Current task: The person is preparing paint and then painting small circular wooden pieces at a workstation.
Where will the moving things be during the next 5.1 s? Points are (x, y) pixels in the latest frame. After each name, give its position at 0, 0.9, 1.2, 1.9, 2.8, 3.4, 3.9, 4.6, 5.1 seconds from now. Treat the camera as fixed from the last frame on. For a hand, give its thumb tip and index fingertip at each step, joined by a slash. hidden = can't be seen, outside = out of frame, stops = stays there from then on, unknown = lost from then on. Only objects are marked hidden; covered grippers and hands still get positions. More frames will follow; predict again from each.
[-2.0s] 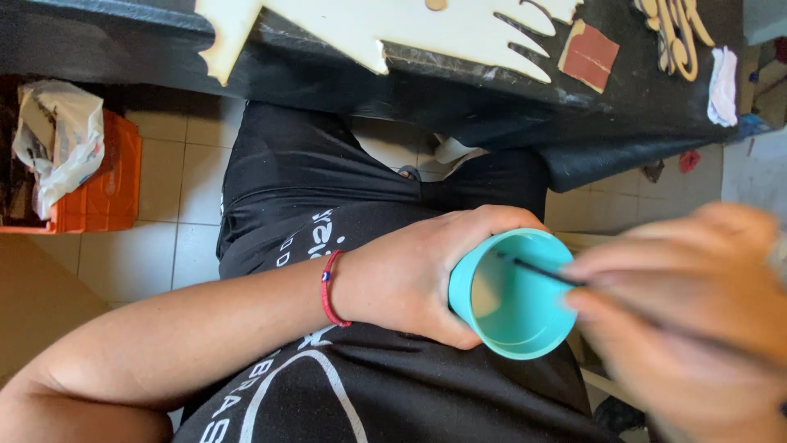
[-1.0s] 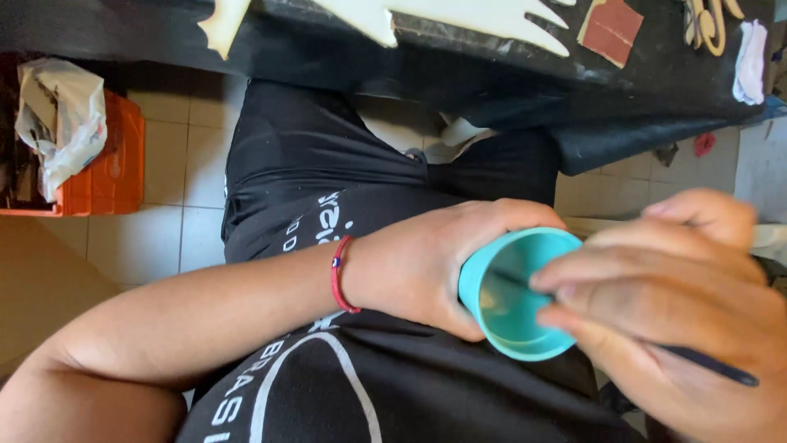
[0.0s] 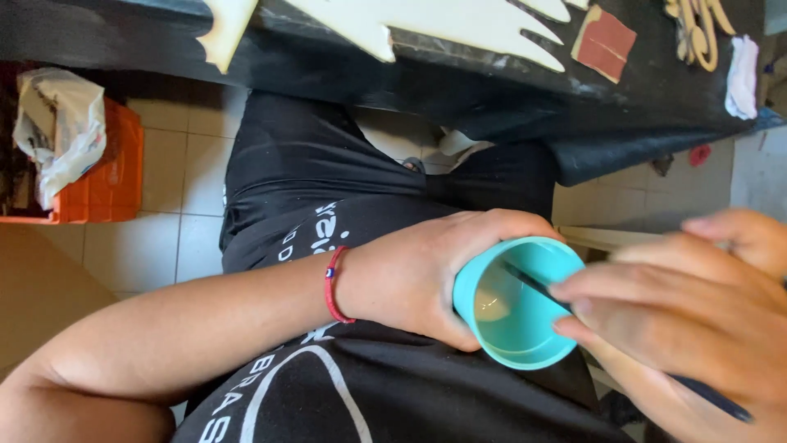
black-handled paintbrush: (627, 341) (633, 367) (652, 335) (658, 309) (589, 349) (573, 343) (570, 350) (572, 345) (607, 335)
left hand: (505, 351)/(557, 244) (521, 358)/(561, 257) (504, 353)/(559, 246) (496, 348)/(555, 236) (499, 332)/(552, 237) (502, 337)/(552, 241) (504, 336)/(554, 242) (495, 341)/(544, 227) (495, 338)/(551, 231)
right hand: (557, 323)/(578, 330) (558, 333)/(573, 330) (663, 352)/(652, 312) (703, 339)/(706, 317) (613, 381)/(641, 373) (590, 382)/(613, 378) (588, 406)/(601, 404) (592, 395)/(615, 399) (624, 383)/(634, 359)

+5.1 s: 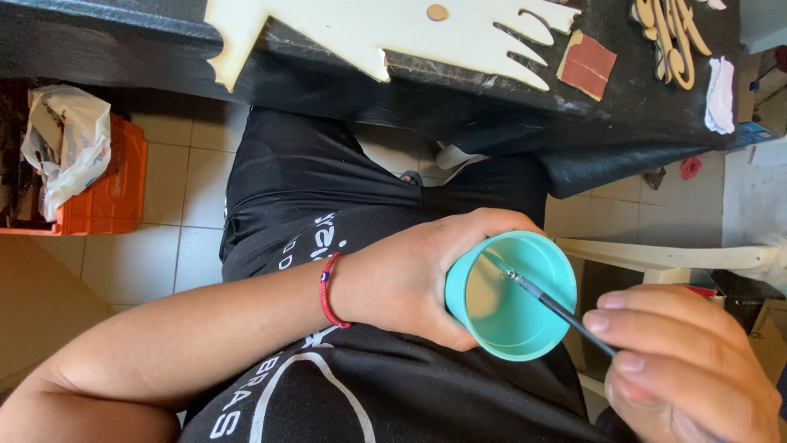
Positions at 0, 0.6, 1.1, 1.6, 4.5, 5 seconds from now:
black-handled paintbrush: (593, 338) (547, 343) (577, 344) (567, 351) outside (771, 175)
left hand: (489, 342)/(539, 241) (489, 345)/(529, 236) (484, 343)/(526, 233) (493, 347)/(522, 230) unknown
right hand: (610, 384)/(618, 361) (540, 375)/(561, 387) (566, 346)/(600, 357) (550, 348)/(586, 359) (778, 152)/(766, 165) (772, 152)/(749, 159)

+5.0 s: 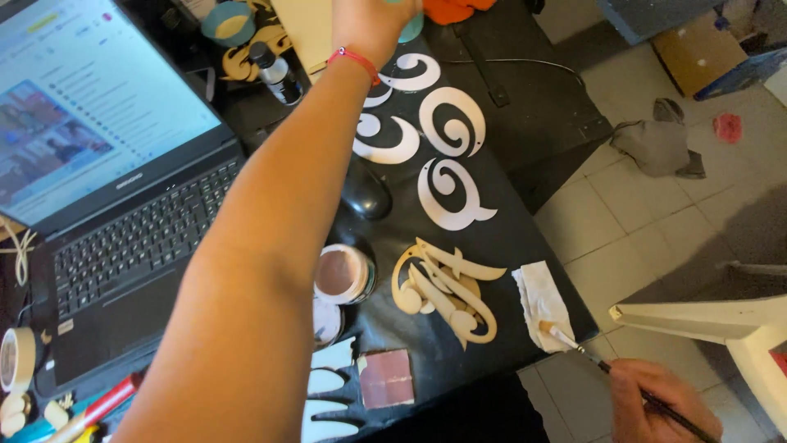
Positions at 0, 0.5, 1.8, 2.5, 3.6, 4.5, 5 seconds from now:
black-handled paintbrush: (639, 390) (644, 397) (648, 394) (653, 397) (652, 394) (655, 392) (661, 399)
white paper tissue: (544, 305) (544, 305) (552, 338) (543, 333) (539, 324) (553, 339) (537, 328)
right hand: (622, 359)/(612, 363) (624, 369)/(609, 366) (622, 355)/(616, 377) (622, 356)/(617, 378) (624, 358)/(619, 378) (631, 357)/(624, 379) (629, 357)/(625, 387)

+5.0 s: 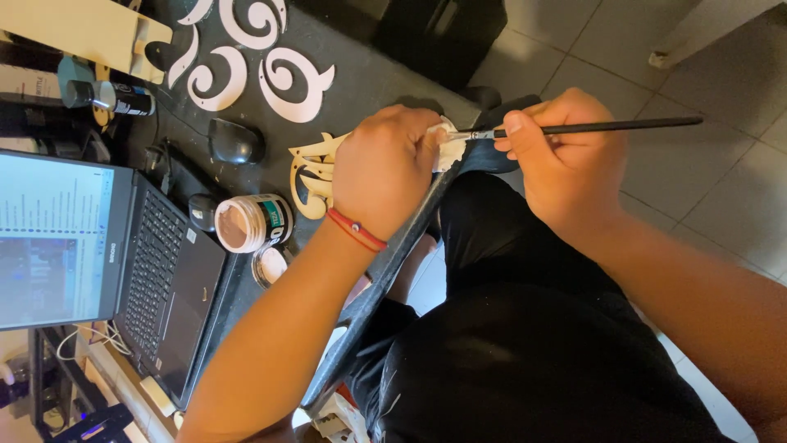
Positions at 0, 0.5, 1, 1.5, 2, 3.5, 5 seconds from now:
black-handled paintbrush: (569, 128) (569, 124) (571, 126) (571, 129) (553, 167) (565, 102) (584, 114)
white paper tissue: (448, 144) (447, 147) (452, 149) (446, 150) (420, 132) (447, 132) (445, 139)
left hand: (434, 133)/(437, 135) (437, 139)/(443, 139) (423, 158)/(440, 133) (409, 160)/(437, 140) (391, 117)/(404, 103) (425, 138)/(433, 119) (420, 150)/(439, 131)
right hand: (516, 108)/(526, 143) (516, 106)/(513, 140) (519, 109)/(522, 133) (514, 114)/(523, 129) (511, 156)/(501, 159) (512, 101)/(521, 109) (525, 109)/(530, 120)

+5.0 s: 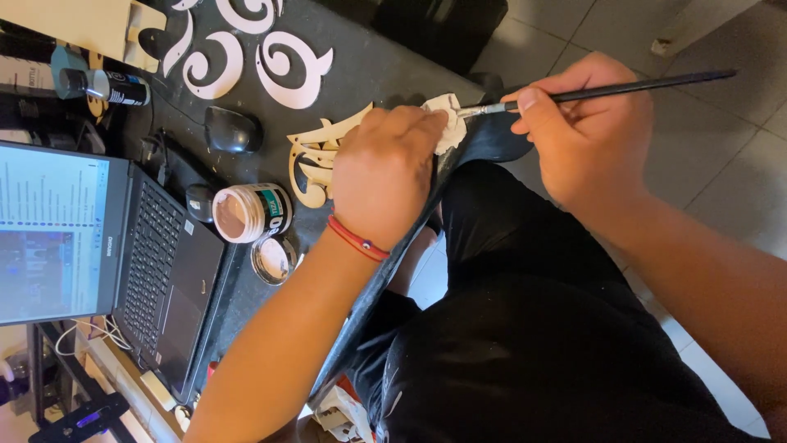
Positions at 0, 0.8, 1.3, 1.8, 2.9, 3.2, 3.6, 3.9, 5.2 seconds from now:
black-handled paintbrush: (590, 92) (587, 70) (566, 85) (523, 75) (637, 74) (634, 80) (692, 65) (706, 73) hidden
white paper tissue: (446, 122) (446, 125) (448, 124) (449, 126) (416, 106) (386, 93) (407, 100) (405, 88) (336, 157)
left hand: (422, 134)/(440, 114) (410, 137)/(433, 137) (407, 140)/(430, 142) (425, 137)/(439, 137) (373, 80)/(337, 111) (351, 76)/(346, 107) (415, 132)/(411, 146) (353, 57)/(373, 67) outside
right hand: (529, 88)/(534, 100) (512, 83)/(523, 86) (535, 91)/(545, 90) (465, 103)/(472, 105) (615, 54)/(628, 69) (613, 61)/(621, 80) (709, 48)/(705, 67) (728, 56)/(723, 78) unknown

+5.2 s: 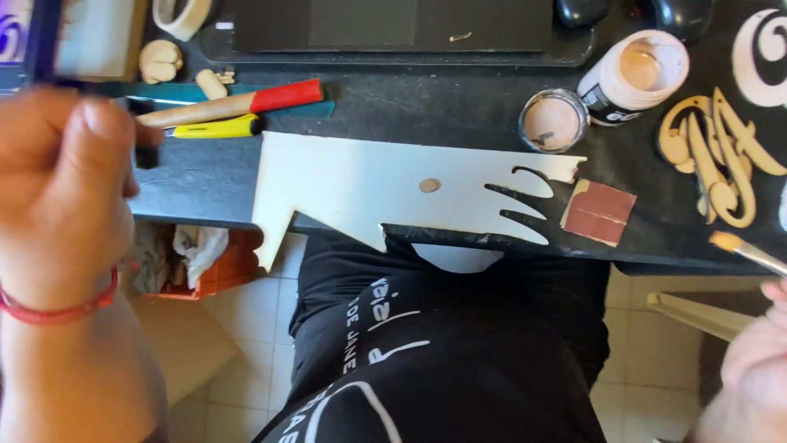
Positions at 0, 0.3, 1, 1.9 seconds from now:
black-handled paintbrush: hidden outside outside (724, 157)
left hand: (102, 109)/(137, 136) (361, 219)/(357, 219) (325, 219)/(331, 204) (383, 187)/(371, 188)

